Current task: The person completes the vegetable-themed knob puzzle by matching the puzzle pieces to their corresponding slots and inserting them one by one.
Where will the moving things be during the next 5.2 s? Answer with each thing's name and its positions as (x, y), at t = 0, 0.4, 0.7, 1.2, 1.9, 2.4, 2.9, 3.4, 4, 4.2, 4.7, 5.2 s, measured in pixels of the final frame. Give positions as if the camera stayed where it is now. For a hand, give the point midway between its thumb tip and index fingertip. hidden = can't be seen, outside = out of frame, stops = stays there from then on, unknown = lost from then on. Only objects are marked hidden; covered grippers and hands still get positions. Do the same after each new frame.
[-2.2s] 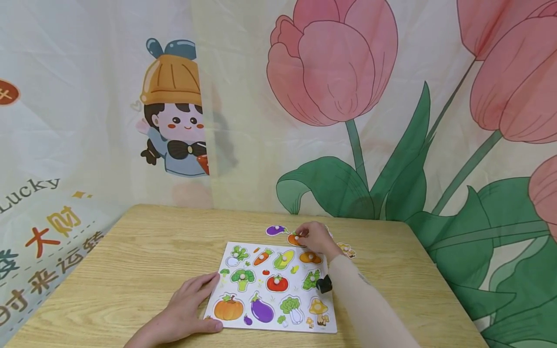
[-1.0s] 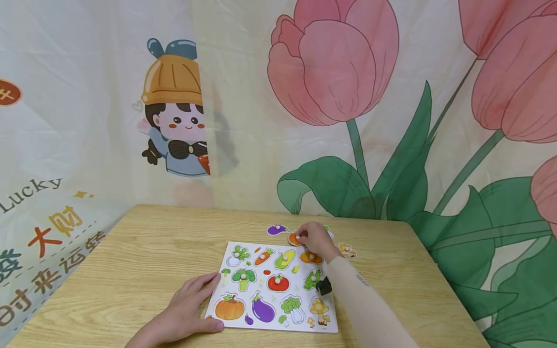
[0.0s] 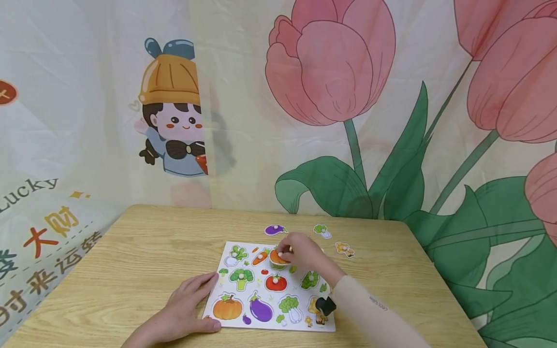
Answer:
orange pumpkin puzzle piece: (280, 257) (268, 276) (256, 289) (241, 303) (233, 308) (230, 308) (227, 309) stops
right hand: (266, 253) (254, 271) (243, 284) (228, 299) (220, 301) (217, 301) (214, 303) stops

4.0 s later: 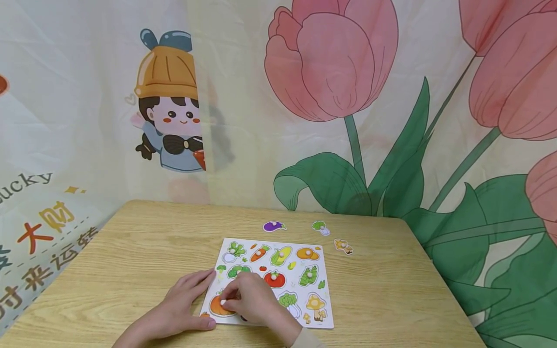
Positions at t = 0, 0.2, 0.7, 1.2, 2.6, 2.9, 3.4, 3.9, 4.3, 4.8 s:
right hand: (209, 300) (209, 300) (209, 301) (209, 300) (231, 273) (236, 267) (253, 242) (262, 224) stops

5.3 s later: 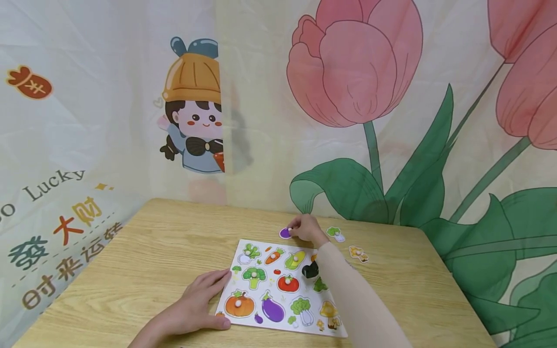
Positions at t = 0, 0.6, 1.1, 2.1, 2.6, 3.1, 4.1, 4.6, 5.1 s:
purple eggplant puzzle piece: (286, 233) (283, 236) (276, 259) (273, 304) (274, 308) stops
right hand: (275, 229) (271, 231) (261, 254) (255, 296) (255, 301) (255, 303) stops

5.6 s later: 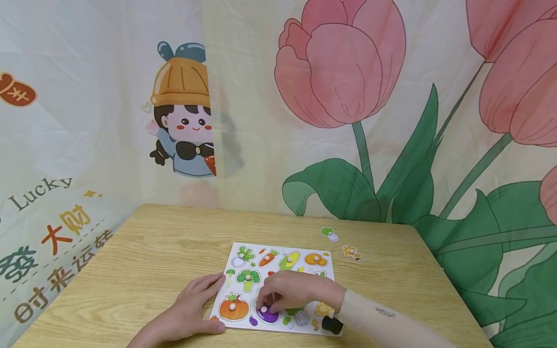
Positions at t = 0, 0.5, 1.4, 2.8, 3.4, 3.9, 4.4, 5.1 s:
green and white cabbage puzzle piece: (329, 234) (329, 234) (329, 234) (329, 236) (327, 238) (326, 241) (323, 261) (322, 275)
right hand: (251, 305) (271, 279) (313, 233) (314, 233) (314, 235) (313, 238) (309, 259) (306, 272)

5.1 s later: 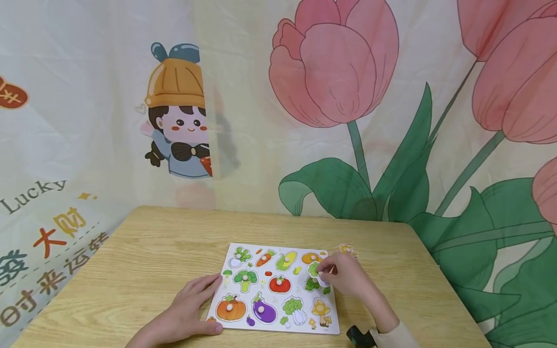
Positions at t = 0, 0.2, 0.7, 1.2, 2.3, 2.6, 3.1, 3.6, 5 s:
green and white cabbage puzzle piece: (318, 274) (318, 276) (314, 285) (310, 293) (298, 306) (296, 308) stops
right hand: (303, 272) (304, 275) (300, 282) (296, 292) (285, 304) (282, 305) (280, 307) (279, 308) (287, 295)

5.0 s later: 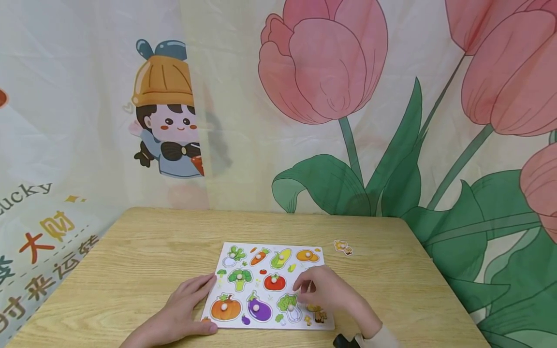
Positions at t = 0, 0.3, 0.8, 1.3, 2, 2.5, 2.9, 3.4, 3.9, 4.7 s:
yellow mushroom puzzle piece: (343, 247) (343, 247) (343, 247) (343, 247) (343, 247) (343, 247) (343, 248) (340, 254) (333, 275) (321, 290)
right hand: (282, 293) (296, 275) (320, 251) (328, 238) (326, 243) (326, 244) (327, 245) (324, 251) (316, 271) (305, 288)

